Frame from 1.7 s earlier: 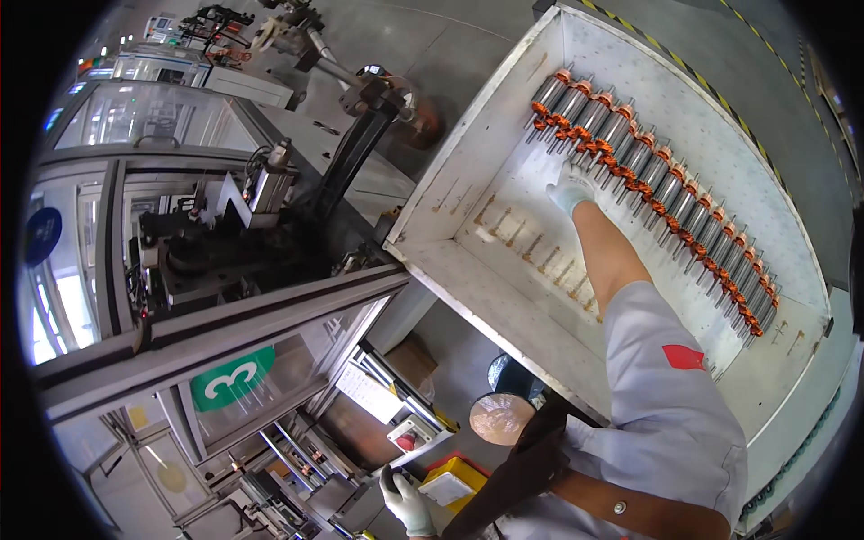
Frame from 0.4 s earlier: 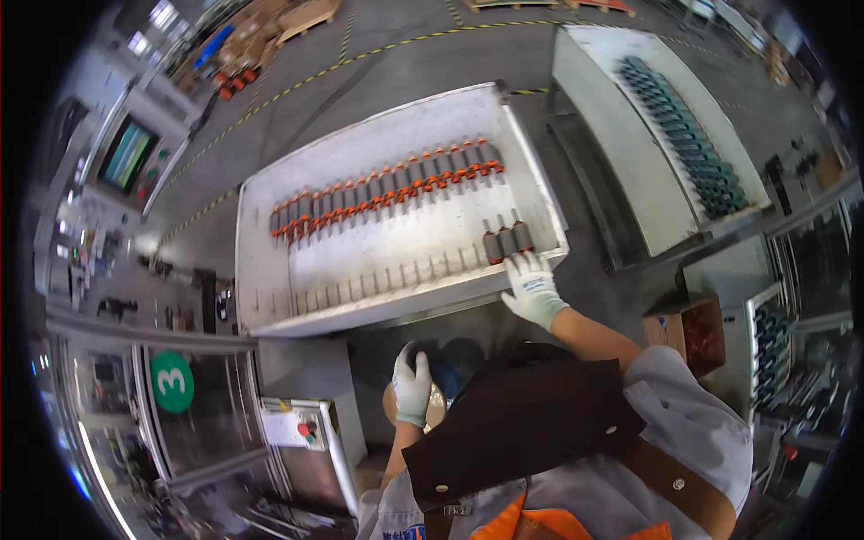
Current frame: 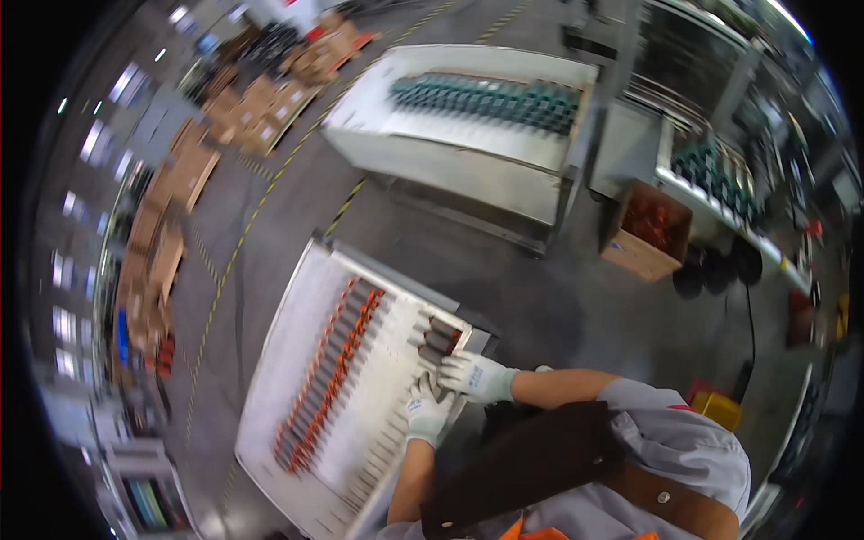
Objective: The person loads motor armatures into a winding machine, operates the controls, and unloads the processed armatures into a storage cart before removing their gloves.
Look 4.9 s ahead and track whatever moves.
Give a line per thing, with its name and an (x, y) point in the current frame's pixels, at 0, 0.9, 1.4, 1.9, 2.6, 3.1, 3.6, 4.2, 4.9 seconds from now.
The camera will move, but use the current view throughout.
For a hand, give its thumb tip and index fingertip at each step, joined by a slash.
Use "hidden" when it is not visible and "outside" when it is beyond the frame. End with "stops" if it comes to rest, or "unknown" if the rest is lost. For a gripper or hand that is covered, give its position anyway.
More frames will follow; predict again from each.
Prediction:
white work glove with dark-stained palm: (475, 377) (582, 421) (575, 438) (580, 439) (581, 437) (581, 436) (576, 440) (566, 449) (481, 388)
left hand: (447, 392)/(423, 374) (462, 366)/(453, 350) (469, 345)/(455, 335) unknown
right hand: (462, 396)/(443, 379) (576, 408)/(580, 408) (563, 429)/(567, 425) (569, 428)/(572, 423) stops

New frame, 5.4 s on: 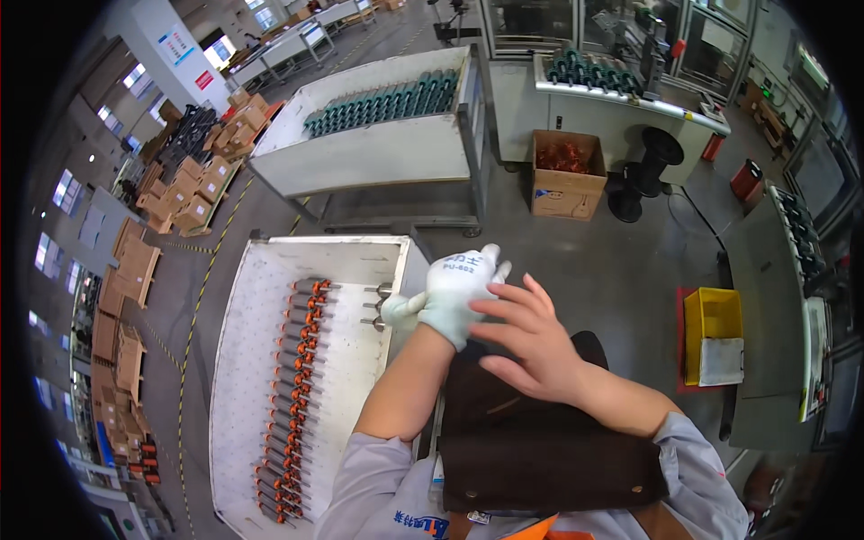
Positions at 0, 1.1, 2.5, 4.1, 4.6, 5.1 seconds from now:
white work glove with dark-stained palm: (402, 310) (456, 352) (461, 358) (457, 365) (468, 361) (466, 362)
left hand: (506, 268)/(498, 251) (449, 302)/(454, 300) (462, 313)/(466, 309) (470, 314)/(474, 311) (452, 316)/(457, 315) (459, 316)/(465, 315)
right hand: (488, 358)/(474, 313) (730, 497)/(735, 494) (677, 481)/(667, 478) (700, 490)/(683, 478) (787, 292)/(697, 221) unknown

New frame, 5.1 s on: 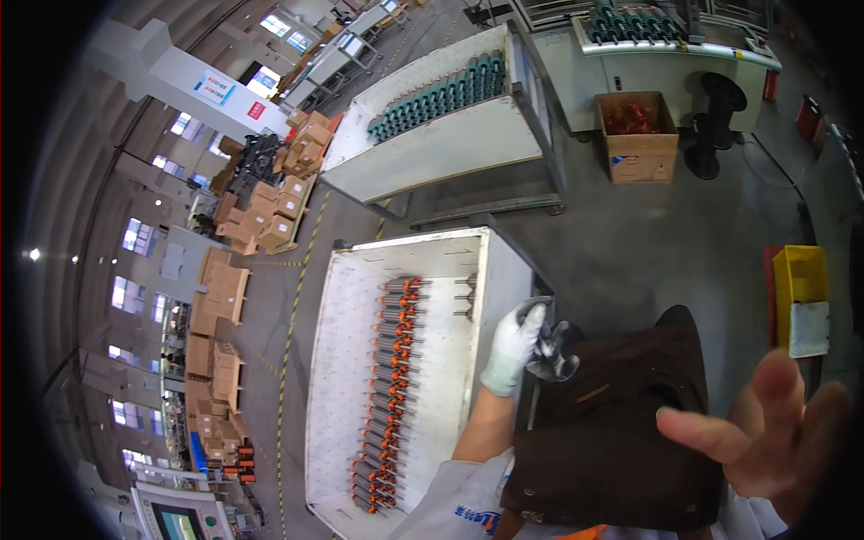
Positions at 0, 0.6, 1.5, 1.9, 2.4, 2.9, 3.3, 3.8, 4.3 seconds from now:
white work glove with dark-stained palm: (552, 352) (545, 354) (556, 352) (565, 341) (564, 343) (572, 277) (587, 296) (615, 306) (623, 303)
left hand: (543, 306)/(549, 304) (542, 308)/(549, 306) (544, 307)/(551, 302) (542, 297)/(552, 289) (530, 301)/(544, 290) (482, 262)/(509, 243) (503, 276)/(530, 265) (581, 298)/(563, 286) (635, 321)/(632, 312)

